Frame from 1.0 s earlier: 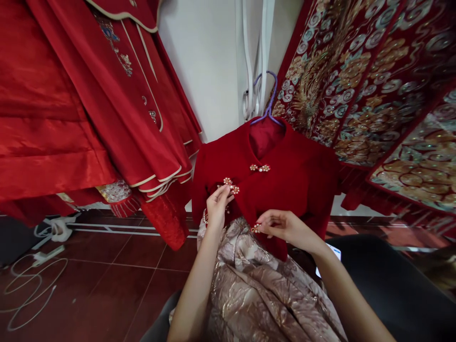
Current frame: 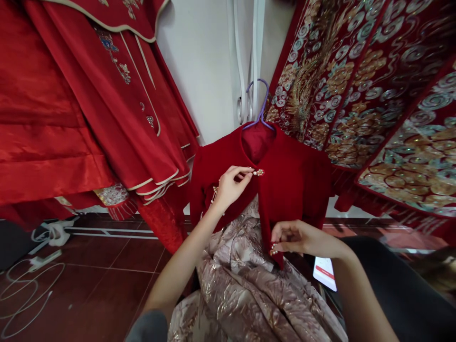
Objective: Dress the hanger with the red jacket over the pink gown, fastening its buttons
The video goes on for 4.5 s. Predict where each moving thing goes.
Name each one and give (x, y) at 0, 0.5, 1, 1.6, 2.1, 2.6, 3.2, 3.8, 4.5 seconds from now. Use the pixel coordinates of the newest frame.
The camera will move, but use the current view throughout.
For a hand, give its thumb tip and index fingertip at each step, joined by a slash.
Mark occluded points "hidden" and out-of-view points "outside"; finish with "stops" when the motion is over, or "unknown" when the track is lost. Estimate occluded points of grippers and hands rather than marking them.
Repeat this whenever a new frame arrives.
red jacket with ornate buttons: (266, 189) (268, 190) (267, 185) (265, 159) (259, 156) (299, 237) (205, 221) stops
pink brocade gown: (248, 283) (248, 283) (248, 283) (248, 283) (248, 283) (248, 283) (254, 259) (248, 264) (252, 263)
left hand: (251, 176)/(253, 172) (256, 176)/(255, 174) (258, 175)/(256, 178) (205, 169)/(206, 148) (194, 152)/(196, 152) (218, 199)/(217, 196) (211, 146)/(215, 145) (204, 174)/(205, 181) (222, 158)/(227, 164)
right hand: (275, 249)/(274, 247) (287, 229)/(279, 226) (282, 199)/(279, 195) (285, 181)/(302, 156) unknown

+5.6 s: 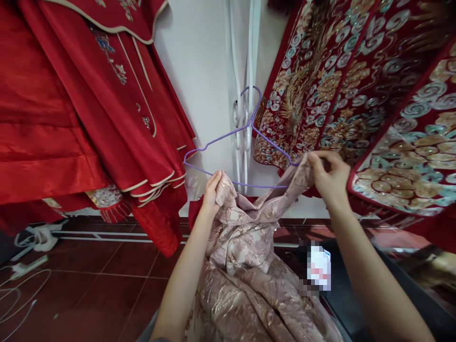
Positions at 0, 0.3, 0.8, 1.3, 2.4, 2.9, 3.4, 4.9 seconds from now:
red jacket with ornate buttons: (195, 213) (195, 213) (195, 213) (195, 213) (199, 219) (198, 219) (200, 214) (255, 164)
pink brocade gown: (248, 261) (247, 263) (249, 265) (244, 266) (246, 288) stops
left hand: (223, 172)/(224, 174) (227, 174)/(226, 177) (220, 173)/(225, 175) (178, 172)/(182, 170) (205, 202)/(205, 196) (205, 200)/(201, 198) (207, 193)/(205, 197) (207, 168)/(204, 163)
right hand: (312, 155)/(308, 158) (283, 153)/(282, 148) (289, 152)/(284, 154) (296, 149)/(292, 146) (279, 192)/(277, 191) unknown

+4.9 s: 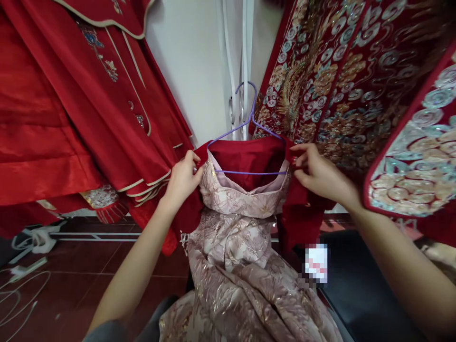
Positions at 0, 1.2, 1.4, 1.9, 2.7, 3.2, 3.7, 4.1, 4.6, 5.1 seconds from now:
red jacket with ornate buttons: (251, 161) (251, 185) (251, 187) (250, 187) (250, 188) (249, 187) (250, 186) (252, 186) (249, 186) (248, 184)
left hand: (203, 166)/(200, 161) (242, 177)/(240, 173) (242, 178)/(240, 174) (245, 177)/(243, 173) (247, 177)/(245, 172) (244, 174)/(246, 171) (239, 178)/(238, 170) (228, 189)/(243, 196) (230, 202)/(224, 195) (225, 200)/(213, 192)
right hand: (298, 172)/(292, 152) (249, 176)/(250, 172) (249, 174)/(249, 171) (248, 175)/(249, 170) (248, 175)/(252, 166) (246, 175)/(254, 163) (247, 193)/(257, 177) (260, 205)/(265, 197) (233, 207)/(237, 204) (226, 199)/(229, 192)

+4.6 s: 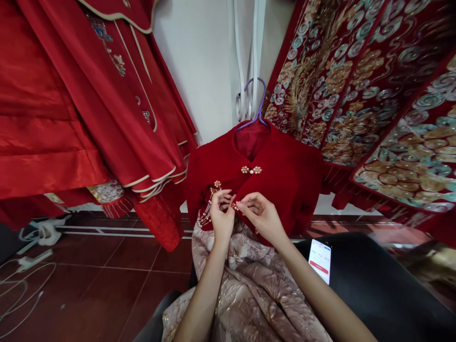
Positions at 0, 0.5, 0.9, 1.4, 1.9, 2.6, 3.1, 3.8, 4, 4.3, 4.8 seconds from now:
left hand: (235, 200)/(229, 193) (230, 198)/(218, 190) (228, 195)/(222, 187) (226, 192)/(223, 187) (225, 192)/(223, 187) (223, 218)/(210, 201) (211, 215)/(193, 203) (220, 219)/(216, 212) (222, 219)/(220, 212) (223, 219)/(220, 213) (222, 220)/(222, 215)
right hand: (238, 205)/(243, 203) (231, 197)/(234, 190) (229, 189)/(228, 182) (228, 187)/(228, 180) (228, 185)/(227, 177) (244, 217)/(242, 212) (241, 222)/(240, 216) (235, 223)/(232, 220) (230, 218)/(225, 215) (227, 215)/(224, 211) (228, 213)/(225, 211)

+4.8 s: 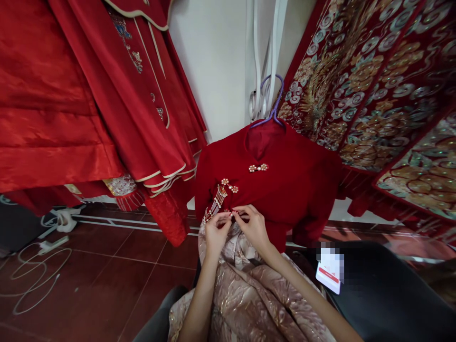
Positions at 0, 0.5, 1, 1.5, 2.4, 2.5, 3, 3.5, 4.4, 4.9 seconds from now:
red jacket with ornate buttons: (268, 183) (269, 183) (268, 183) (270, 184) (281, 185) (283, 184) (286, 183) (280, 189) (269, 161) (303, 234)
left hand: (231, 219)/(231, 214) (229, 217)/(229, 213) (234, 218)/(232, 216) (231, 198)/(232, 196) (261, 176)/(261, 168) (265, 173)/(264, 169) (267, 170)/(266, 173) (244, 161)/(251, 139) (205, 155)/(206, 152) (221, 208)/(222, 206)
right hand: (237, 212)/(234, 210) (245, 212)/(241, 211) (239, 216)/(239, 214) (255, 232)/(253, 229) (292, 249)/(289, 244) (297, 245)/(295, 242) (316, 217)/(307, 212) (270, 158)/(300, 134) unknown

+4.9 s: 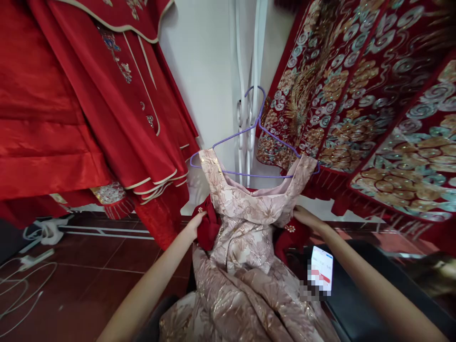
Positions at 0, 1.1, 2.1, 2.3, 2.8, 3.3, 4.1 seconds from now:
red jacket with ornate buttons: (289, 236) (204, 227) stops
pink brocade gown: (245, 258) (247, 263) (245, 264) (246, 267) (247, 267) (245, 265) (241, 267)
left hand: (212, 213)/(213, 211) (196, 161)/(194, 173) (217, 165)/(222, 172) (217, 167)/(221, 173) (217, 167)/(219, 172) (215, 166)/(218, 172) (213, 166)/(215, 171)
right hand: (283, 209)/(283, 208) (325, 157)/(326, 158) (325, 194)/(324, 192) (335, 188)/(333, 188) (336, 168)/(332, 168) (346, 180)/(348, 176) (290, 150)/(284, 150)

